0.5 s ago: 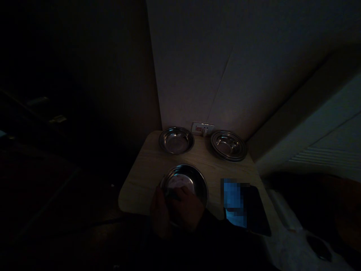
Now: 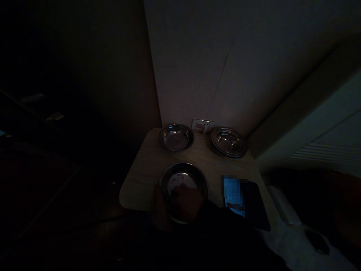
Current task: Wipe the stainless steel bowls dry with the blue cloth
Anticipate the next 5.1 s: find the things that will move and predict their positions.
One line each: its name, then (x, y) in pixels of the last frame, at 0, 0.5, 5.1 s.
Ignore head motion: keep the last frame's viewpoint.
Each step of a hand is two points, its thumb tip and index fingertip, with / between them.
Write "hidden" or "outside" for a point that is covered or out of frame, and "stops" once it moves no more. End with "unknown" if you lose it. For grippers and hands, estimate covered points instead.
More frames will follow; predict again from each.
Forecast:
blue cloth: (173, 200) (168, 175) (163, 191)
left hand: (167, 196)/(158, 184) (168, 185)/(177, 181) (156, 181)/(159, 175)
right hand: (174, 210)/(172, 208) (166, 182)/(161, 174) (165, 192)/(163, 189)

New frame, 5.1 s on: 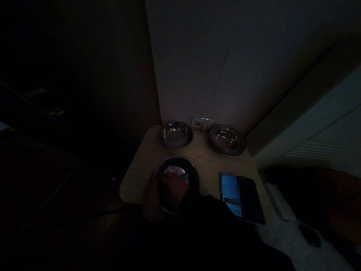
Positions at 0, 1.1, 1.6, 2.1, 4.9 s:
large stainless steel bowl: (177, 183) hidden hidden (191, 160) (214, 144)
blue cloth: (162, 186) (192, 169) (189, 171) hidden (197, 170)
right hand: (164, 187)/(162, 184) (192, 172)/(190, 168) (187, 176)/(185, 161) (216, 156)/(212, 163) unknown

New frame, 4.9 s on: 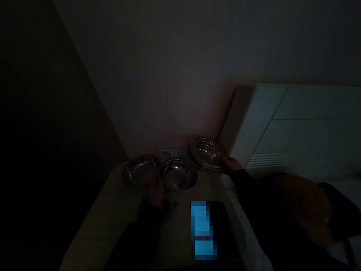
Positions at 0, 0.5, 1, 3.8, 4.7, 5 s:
large stainless steel bowl: (178, 175) (185, 174) (191, 182) hidden hidden hidden
blue cloth: (164, 209) (164, 209) (164, 209) (164, 209) (146, 208) (145, 212)
left hand: (165, 177)/(163, 172) (178, 174)/(177, 174) (179, 157)/(180, 160) (182, 164)/(180, 162) (135, 221)/(132, 223) (134, 223)/(130, 219)

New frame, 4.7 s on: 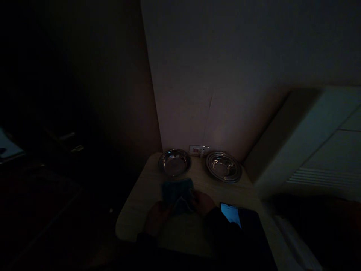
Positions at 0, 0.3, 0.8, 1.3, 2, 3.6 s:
blue cloth: (178, 196) (178, 199) (175, 213) (178, 209) (200, 200) hidden
left hand: (169, 204)/(166, 205) (168, 206)/(164, 201) (161, 200)/(155, 189) (163, 206)/(163, 201) (166, 188)/(166, 190) (159, 163)/(161, 164)
right hand: (190, 198)/(188, 194) (191, 200)/(188, 198) (192, 195)/(193, 186) (196, 198)/(196, 196) (200, 187)/(200, 184) (185, 161)/(184, 159)

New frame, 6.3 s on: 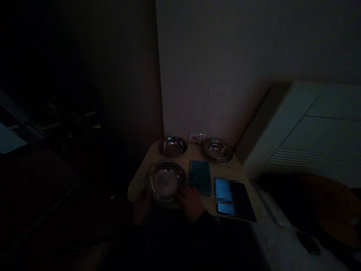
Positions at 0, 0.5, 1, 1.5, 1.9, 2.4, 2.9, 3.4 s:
right hand: (177, 198)/(172, 194) (187, 194)/(189, 180) (190, 194)/(188, 184) (191, 193)/(189, 183) (189, 194)/(186, 184) (187, 195)/(183, 187) (191, 194)/(188, 184) (207, 169)/(206, 165)

